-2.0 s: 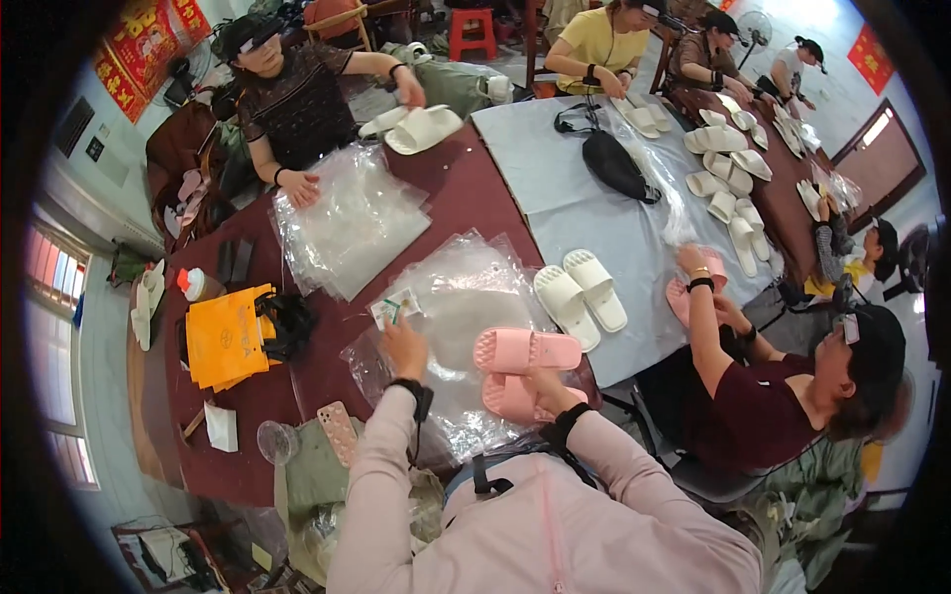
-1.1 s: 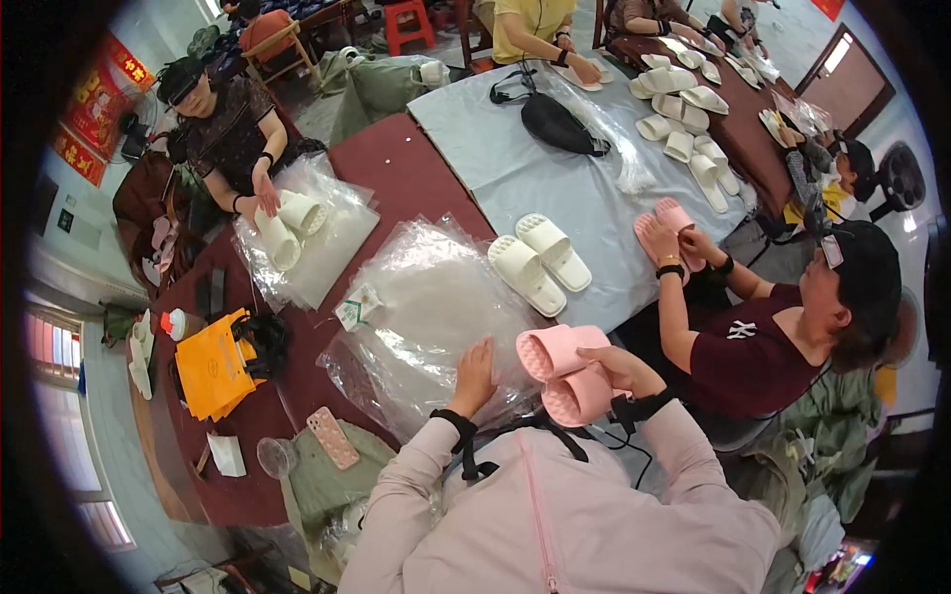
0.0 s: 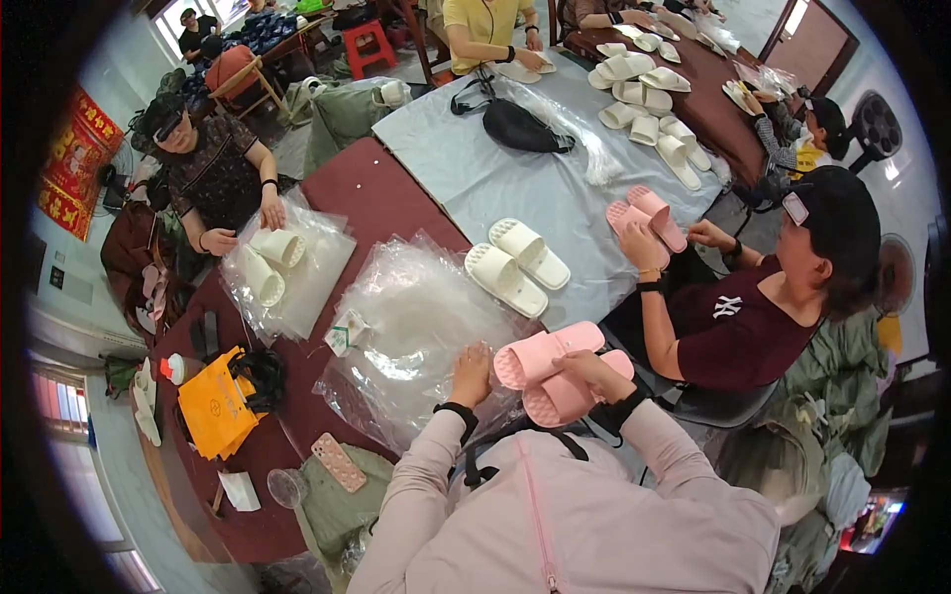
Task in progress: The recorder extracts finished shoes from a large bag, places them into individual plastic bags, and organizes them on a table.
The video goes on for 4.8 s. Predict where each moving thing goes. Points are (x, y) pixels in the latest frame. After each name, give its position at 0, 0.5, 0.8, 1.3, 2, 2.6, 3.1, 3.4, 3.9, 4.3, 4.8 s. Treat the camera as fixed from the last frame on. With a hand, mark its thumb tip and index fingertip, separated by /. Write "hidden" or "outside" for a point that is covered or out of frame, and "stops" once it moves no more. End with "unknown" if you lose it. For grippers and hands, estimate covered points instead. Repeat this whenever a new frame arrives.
pair of pink slippers: (563, 373) (562, 368) (566, 366) (567, 360) (546, 339) (530, 318) (520, 323) (519, 327) (534, 325) (563, 321) (581, 328)
clear plastic bag: (416, 339) (416, 339) (423, 340) (414, 341) (413, 336) (417, 326) (411, 330) (409, 322) (412, 324) (428, 331) (437, 334)
left hand: (489, 376)/(485, 347) (487, 366)/(479, 344) (475, 361)/(479, 338) (468, 338)/(467, 333) (520, 338)/(494, 305) (484, 337)/(475, 304) (475, 328)/(464, 311) (447, 308)/(445, 310) (461, 306)/(453, 303) (474, 299)/(475, 303) (506, 313)/(503, 311)
right hand: (554, 361)/(551, 368) (548, 357)/(547, 365) (550, 352)/(549, 360) (556, 348)/(554, 354) (544, 331)/(536, 332) (538, 324)/(521, 316) (527, 332)/(505, 332) (529, 328)/(504, 325) (535, 332)/(519, 329) (575, 311)/(558, 311) (565, 320)/(569, 326)

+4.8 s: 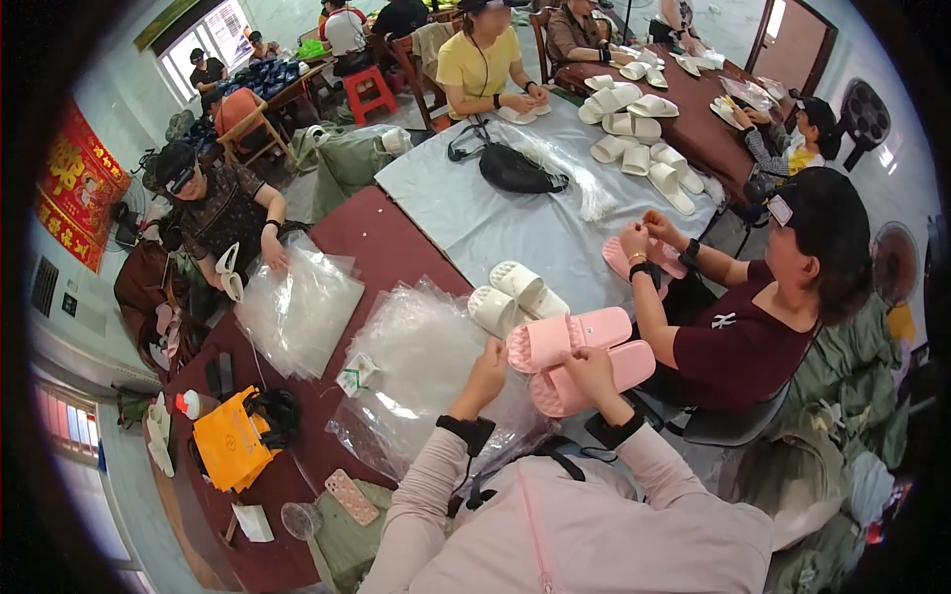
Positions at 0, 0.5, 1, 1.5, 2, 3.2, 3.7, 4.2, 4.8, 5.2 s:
pair of pink slippers: (580, 361) (577, 359) (565, 337) (556, 349) (553, 369) (526, 338) (469, 389) (376, 507) outside (386, 583)
clear plastic bag: (443, 374) (443, 362) (464, 330) (470, 326) (432, 344) (494, 331) (455, 384) (375, 511) outside (393, 583)
left hand: (507, 351)/(504, 349) (535, 370)/(530, 343) (535, 365)/(529, 332) (520, 366)/(519, 349) (477, 344)/(474, 342) (531, 369)/(529, 368) (391, 340)/(399, 340) (311, 515)/(315, 511) outside (449, 565)/(445, 565)
right hand: (564, 354)/(568, 359) (562, 352)/(564, 356) (578, 336)/(560, 339) (567, 333)/(539, 337) (554, 347)/(536, 359) (536, 329)/(502, 343) (511, 407)/(485, 355) (463, 427)/(462, 424) (438, 574)/(432, 576) (505, 545)/(486, 540)

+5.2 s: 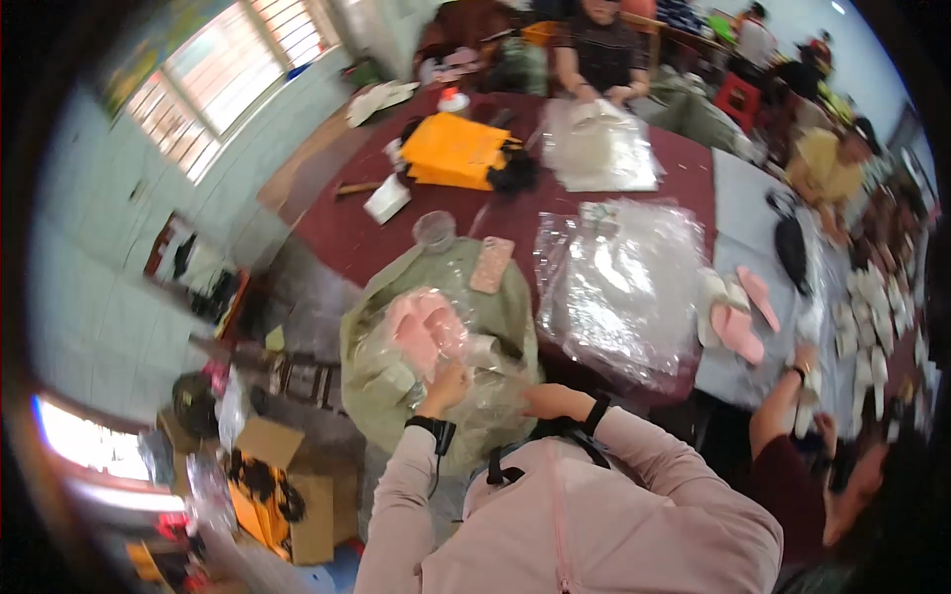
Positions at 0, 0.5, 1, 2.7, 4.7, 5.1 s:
pair of pink slippers: (425, 330) (413, 324) (437, 306) stops
clear plastic bag: (428, 336) (417, 331) (446, 304) stops
pair of pink slippers: (746, 316) (746, 316) (746, 316) (710, 308) (724, 293) (718, 301)
left hand: (467, 381)/(462, 380) (454, 373)/(449, 370) (610, 351)/(615, 330) (626, 370)/(641, 352) (712, 252)/(716, 253) (691, 278)/(694, 277)
right hand: (523, 418)/(516, 401) (558, 411)/(566, 396) (680, 322)/(688, 319) (716, 312)/(711, 313) (669, 284)/(664, 281) (637, 296)/(622, 304)

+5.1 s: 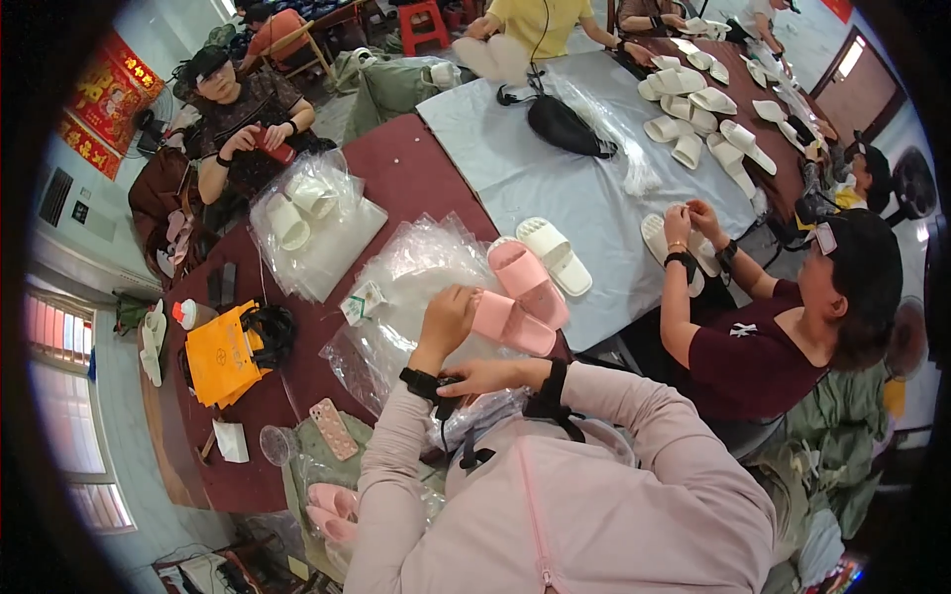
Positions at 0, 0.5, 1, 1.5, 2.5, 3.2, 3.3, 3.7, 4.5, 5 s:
pair of pink slippers: (517, 301) (508, 298) (522, 295) (549, 352) (578, 351) (575, 346) (575, 333) (570, 321) (581, 320) (570, 312)
clear plastic bag: (421, 319) (421, 319) (421, 319) (421, 319) (421, 319) (435, 324) (436, 323) (435, 320) (438, 320) (464, 303)
left hand: (474, 301)/(477, 293) (476, 392)/(476, 372) (489, 399)/(488, 369) (495, 382)/(491, 356) (502, 346)/(499, 316) (508, 335)/(506, 321) (511, 337)/(509, 323) (524, 337)/(520, 319) (519, 319)/(519, 309) (558, 343)/(561, 325)
right hand: (440, 390)/(440, 388) (496, 301)/(503, 297) (535, 271)/(519, 278) (549, 329)/(549, 331) (568, 334)/(577, 342) (565, 330)/(574, 342) (564, 317)/(568, 332) (560, 303)/(562, 317) (575, 300)/(575, 317) (576, 295)/(565, 305)

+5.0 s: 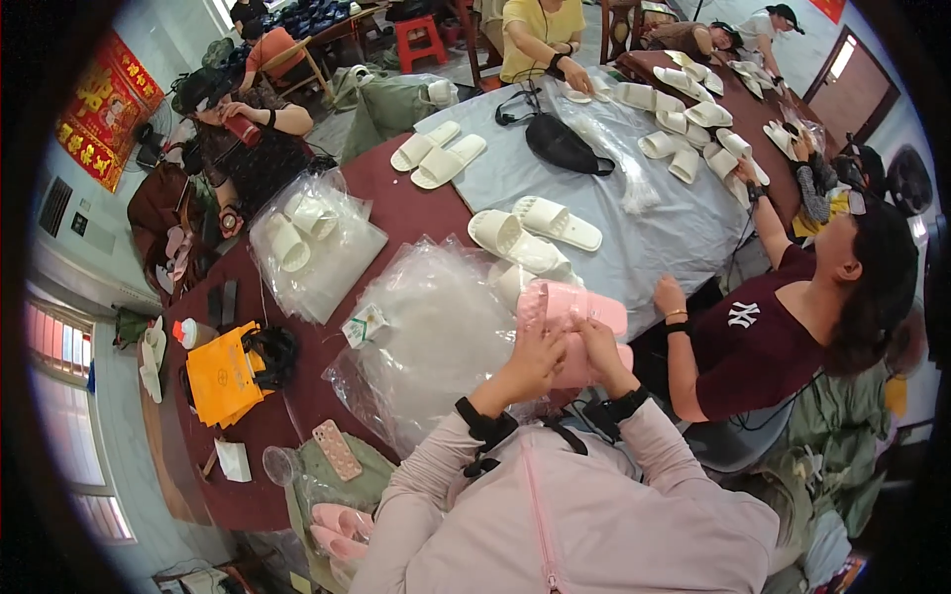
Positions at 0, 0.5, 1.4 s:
pair of pink slippers: (572, 333) (567, 315) (508, 299)
clear plastic bag: (468, 327) (515, 289) (483, 288)
left hand: (561, 364)/(563, 346) (550, 362)/(559, 345) (506, 378)/(501, 375)
right hand: (578, 316)/(567, 325) (613, 301)/(578, 299) (544, 282)/(505, 278)

